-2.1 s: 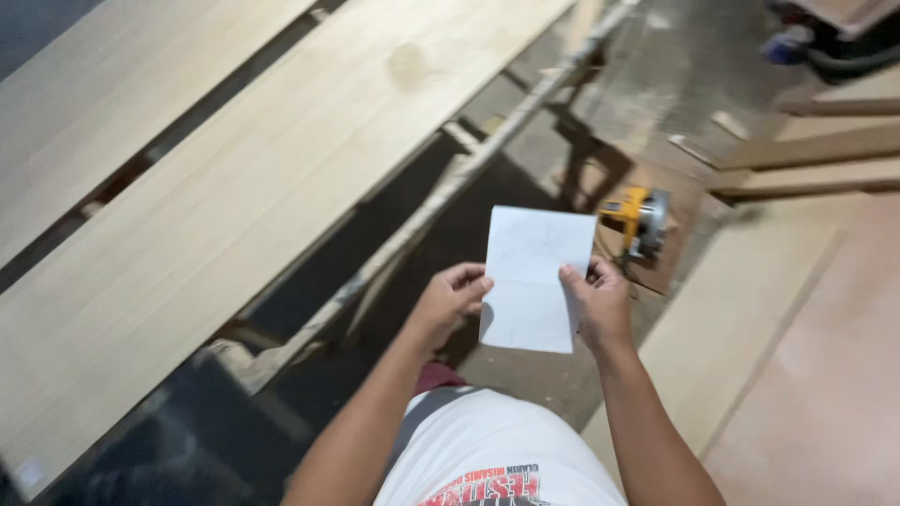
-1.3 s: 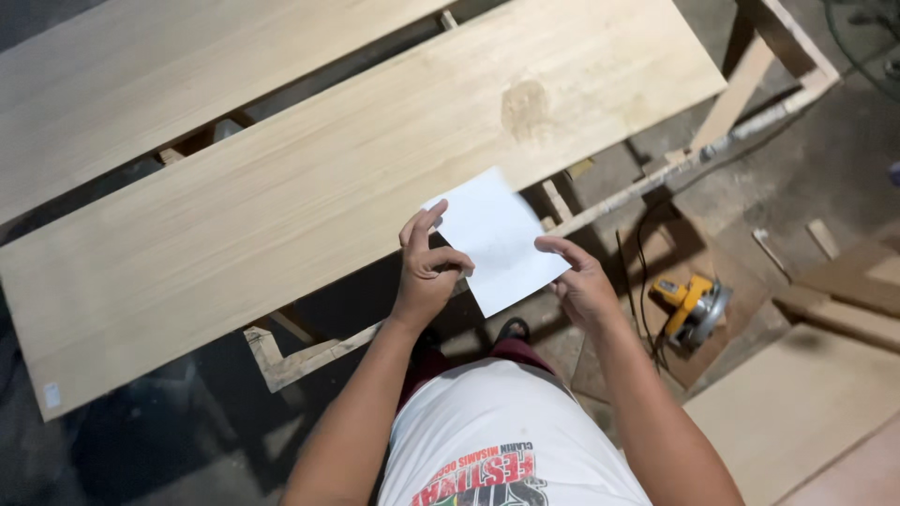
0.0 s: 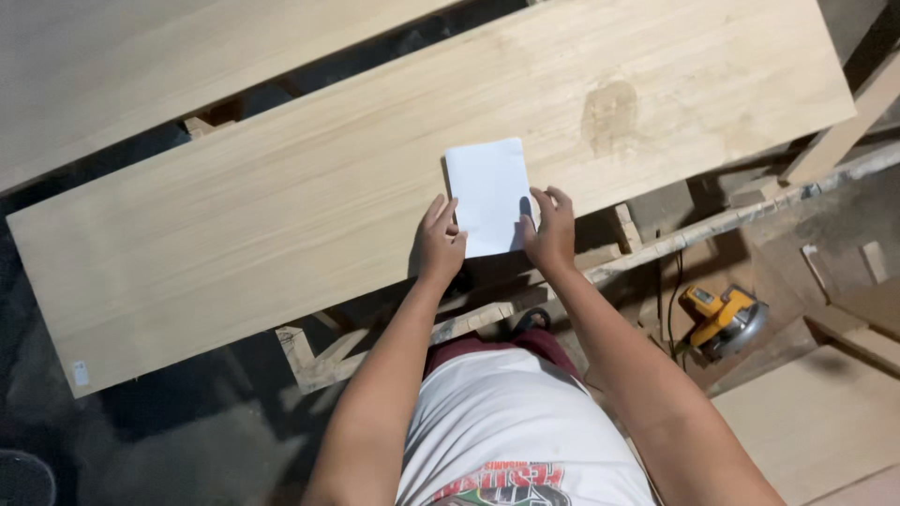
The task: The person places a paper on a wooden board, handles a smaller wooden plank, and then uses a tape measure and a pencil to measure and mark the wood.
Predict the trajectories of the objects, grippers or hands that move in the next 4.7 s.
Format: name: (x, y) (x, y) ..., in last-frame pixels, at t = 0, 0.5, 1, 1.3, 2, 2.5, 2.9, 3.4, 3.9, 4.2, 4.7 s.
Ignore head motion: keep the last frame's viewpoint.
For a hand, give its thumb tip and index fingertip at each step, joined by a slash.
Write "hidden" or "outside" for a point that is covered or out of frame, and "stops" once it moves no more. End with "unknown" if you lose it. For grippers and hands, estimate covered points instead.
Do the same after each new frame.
left hand: (466, 238)/(458, 201) (488, 254)/(467, 217) (485, 263)/(473, 219) (485, 260)/(475, 220) stops
right hand: (524, 221)/(533, 191) (517, 269)/(511, 233) (518, 263)/(512, 233) (522, 267)/(516, 234) (526, 278)/(524, 242) (518, 278)/(525, 237) (516, 272)/(530, 230) (523, 285)/(530, 230) (512, 293)/(502, 244) (506, 289)/(492, 245) (507, 291)/(490, 245)

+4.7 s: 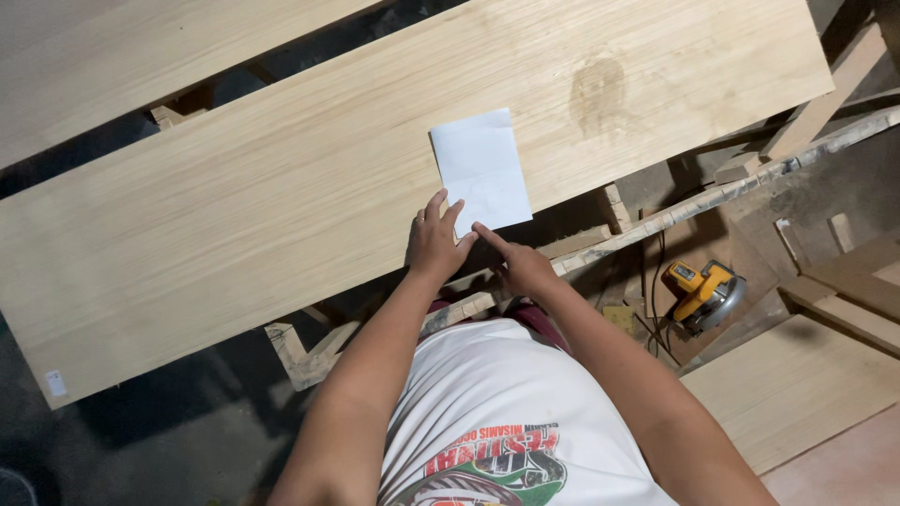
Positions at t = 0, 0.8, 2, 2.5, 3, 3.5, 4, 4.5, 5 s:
right hand: (499, 278)/(479, 232) (515, 278)/(500, 228) (521, 278)/(508, 226) (519, 278)/(509, 226) (516, 278)/(508, 227) (515, 279)/(507, 228) (513, 276)/(508, 227) (512, 277)/(508, 227) (514, 247)/(522, 217)

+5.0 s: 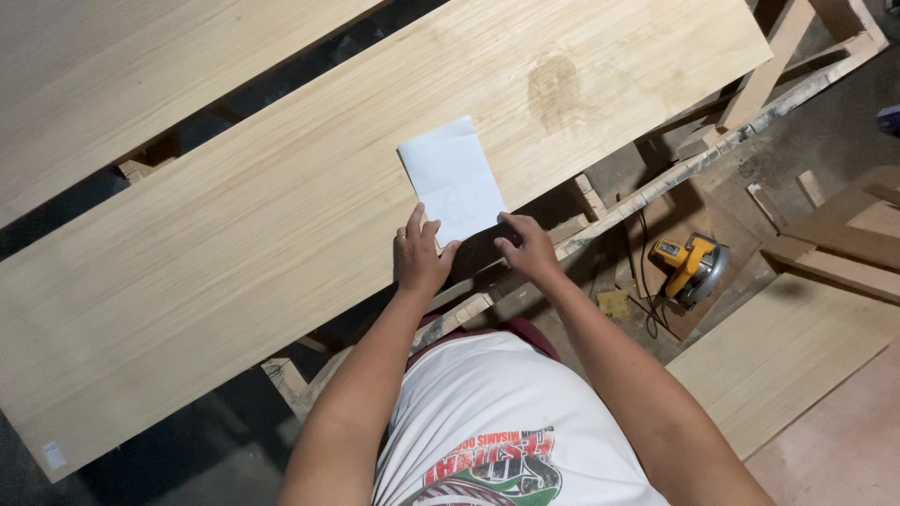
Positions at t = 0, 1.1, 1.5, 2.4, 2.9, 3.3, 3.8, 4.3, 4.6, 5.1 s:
right hand: (498, 248)/(501, 218) (506, 276)/(498, 229) stops

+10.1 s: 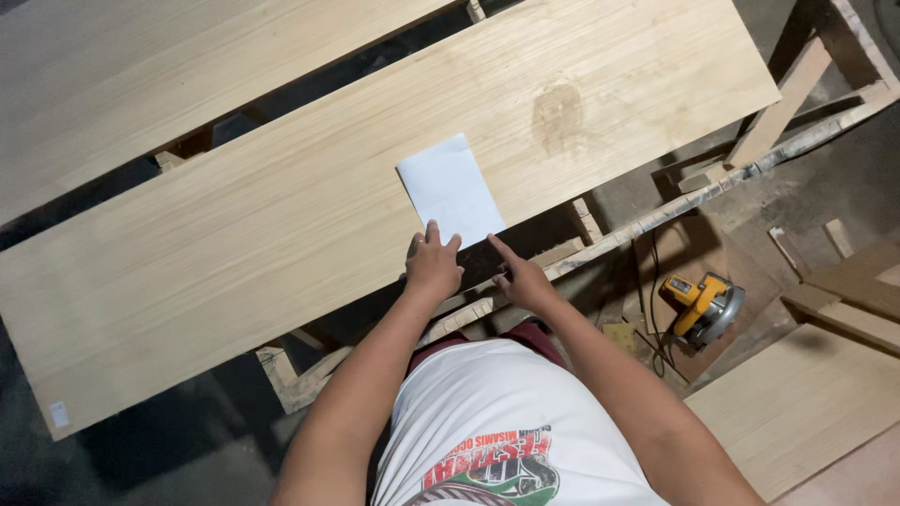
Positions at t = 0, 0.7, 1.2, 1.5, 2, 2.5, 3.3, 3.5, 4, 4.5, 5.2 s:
left hand: (462, 276)/(456, 247) (618, 307)/(627, 282) (695, 395)/(720, 368) (632, 314)/(631, 329) (562, 329)/(551, 310) (513, 343)/(514, 320) outside outside outside outside (825, 494)/(811, 488)
right hand: (497, 288)/(491, 244) (603, 264)/(564, 250) (730, 380)/(682, 341) (829, 429)/(742, 363) (586, 370)/(586, 361) (572, 414)/(572, 399) outside outside outside outside (885, 459)/(860, 441)

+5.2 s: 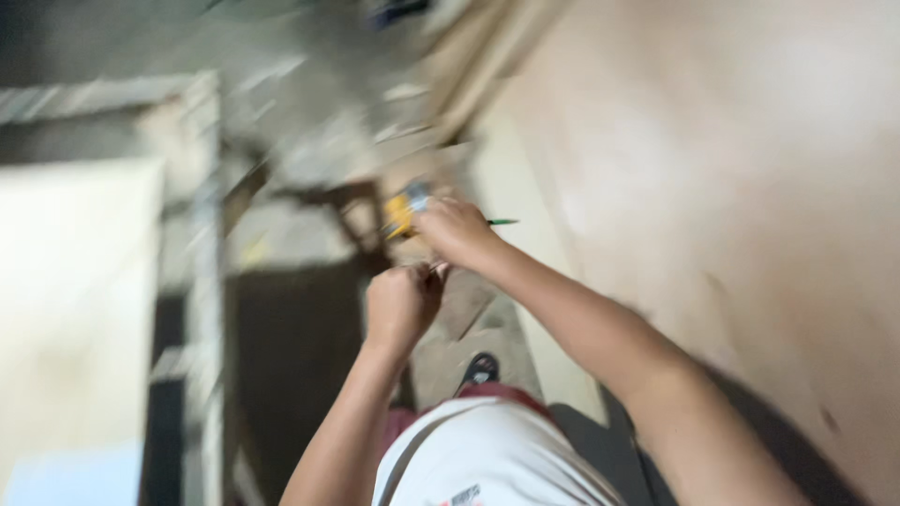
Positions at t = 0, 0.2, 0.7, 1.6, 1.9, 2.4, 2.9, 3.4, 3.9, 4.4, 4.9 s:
green pencil: (494, 222) (357, 265) (329, 332) (274, 459) (221, 428) (165, 476) (168, 444) (208, 417) (212, 474) (196, 457) (325, 293)
left hand: (431, 288)/(426, 296) (382, 355)/(381, 352) (245, 446)/(235, 420) (294, 489)/(275, 493) outside outside outside/(157, 503) outside/(166, 495) outside/(187, 498) (204, 498)/(188, 493) (322, 301)/(332, 296)
right hand: (420, 233)/(411, 238) (317, 307)/(323, 310) (269, 447)/(282, 445) (294, 465)/(292, 452) (205, 450)/(237, 438) (150, 503)/(148, 500) (143, 459)/(136, 461) (184, 428)/(179, 424) (225, 469)/(174, 455) (211, 457)/(182, 445) (345, 311)/(338, 307)

